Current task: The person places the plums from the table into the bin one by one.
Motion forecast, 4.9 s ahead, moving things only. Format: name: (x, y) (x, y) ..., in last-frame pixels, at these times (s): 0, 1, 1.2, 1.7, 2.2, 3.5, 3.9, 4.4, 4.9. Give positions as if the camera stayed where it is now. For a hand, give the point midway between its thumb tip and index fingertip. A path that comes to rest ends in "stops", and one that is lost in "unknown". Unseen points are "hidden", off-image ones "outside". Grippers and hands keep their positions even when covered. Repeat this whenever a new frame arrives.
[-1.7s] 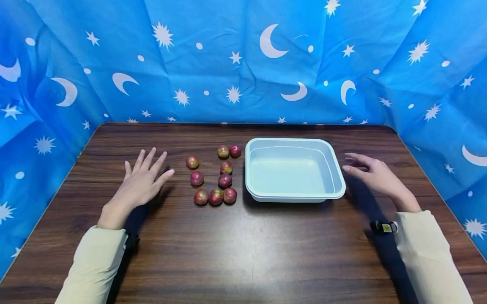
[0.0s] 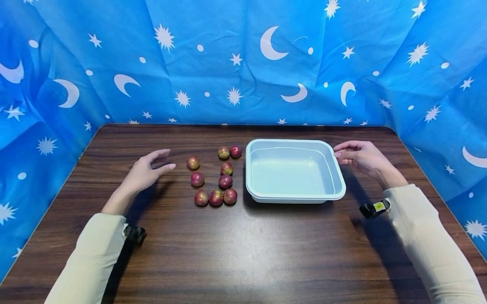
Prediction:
red-yellow plum: (193, 163) (193, 163) (193, 162) (183, 154) (179, 138) (240, 126) (255, 134) (266, 143) (289, 183)
left hand: (168, 157) (189, 160) (189, 160) (178, 152) (176, 135) (238, 123) (253, 131) (265, 141) (263, 138)

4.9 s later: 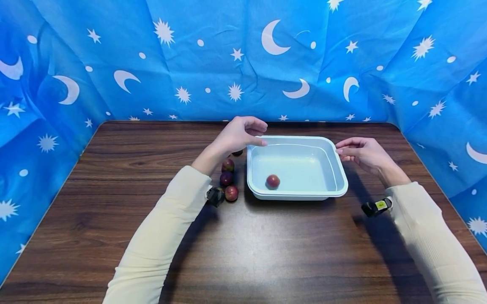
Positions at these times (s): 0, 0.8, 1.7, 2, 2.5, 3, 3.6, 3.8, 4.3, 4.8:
left hand: (264, 135) (238, 130) (209, 140) (202, 146) (196, 156) (193, 166) (193, 172) stops

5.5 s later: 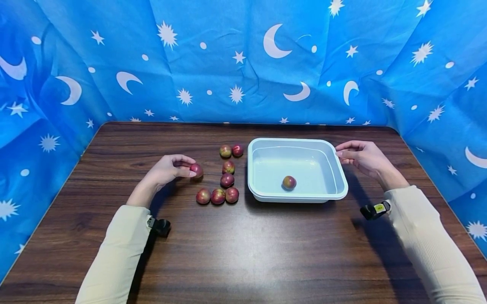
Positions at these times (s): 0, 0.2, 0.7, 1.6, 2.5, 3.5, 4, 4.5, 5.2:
red plum: (196, 171) (195, 168) (194, 158) (194, 146) (206, 130) (225, 124) (238, 130) (251, 135) (264, 152)
left hand: (191, 168) (190, 165) (189, 157) (190, 144) (201, 128) (220, 121) (234, 127) (247, 133) (262, 144)

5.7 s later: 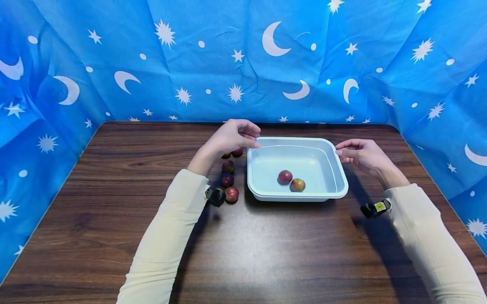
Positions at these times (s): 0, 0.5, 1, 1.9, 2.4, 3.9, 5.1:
left hand: (256, 138) (248, 134) (239, 134) (224, 138) (218, 146) (206, 173) (200, 190)

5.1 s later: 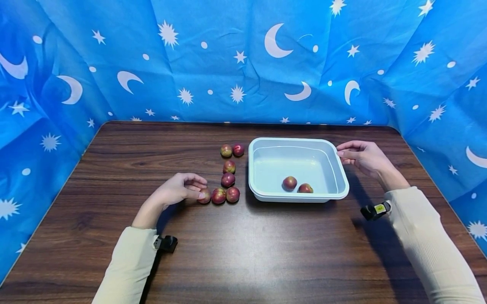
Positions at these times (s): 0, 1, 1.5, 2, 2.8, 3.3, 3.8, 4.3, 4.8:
red-yellow plum: (203, 196) (203, 191) (202, 181) (203, 168) (207, 157) (211, 148) (218, 141) (229, 139) (244, 139)
left hand: (202, 190) (201, 184) (199, 173) (199, 162) (202, 150) (206, 142) (214, 135) (225, 132) (241, 132)

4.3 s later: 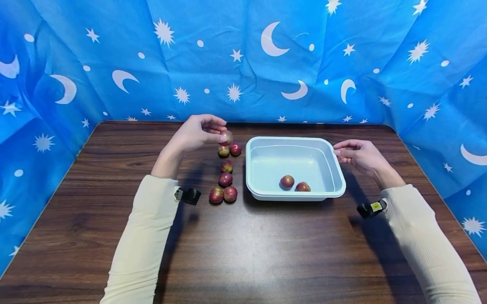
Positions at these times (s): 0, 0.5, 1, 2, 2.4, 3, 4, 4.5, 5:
red-yellow plum: (226, 138) (241, 137) (256, 144) (259, 184) stops
left hand: (222, 131) (238, 132) (254, 139) (252, 139) (246, 138) (235, 141) (222, 147) (216, 159) (213, 173)

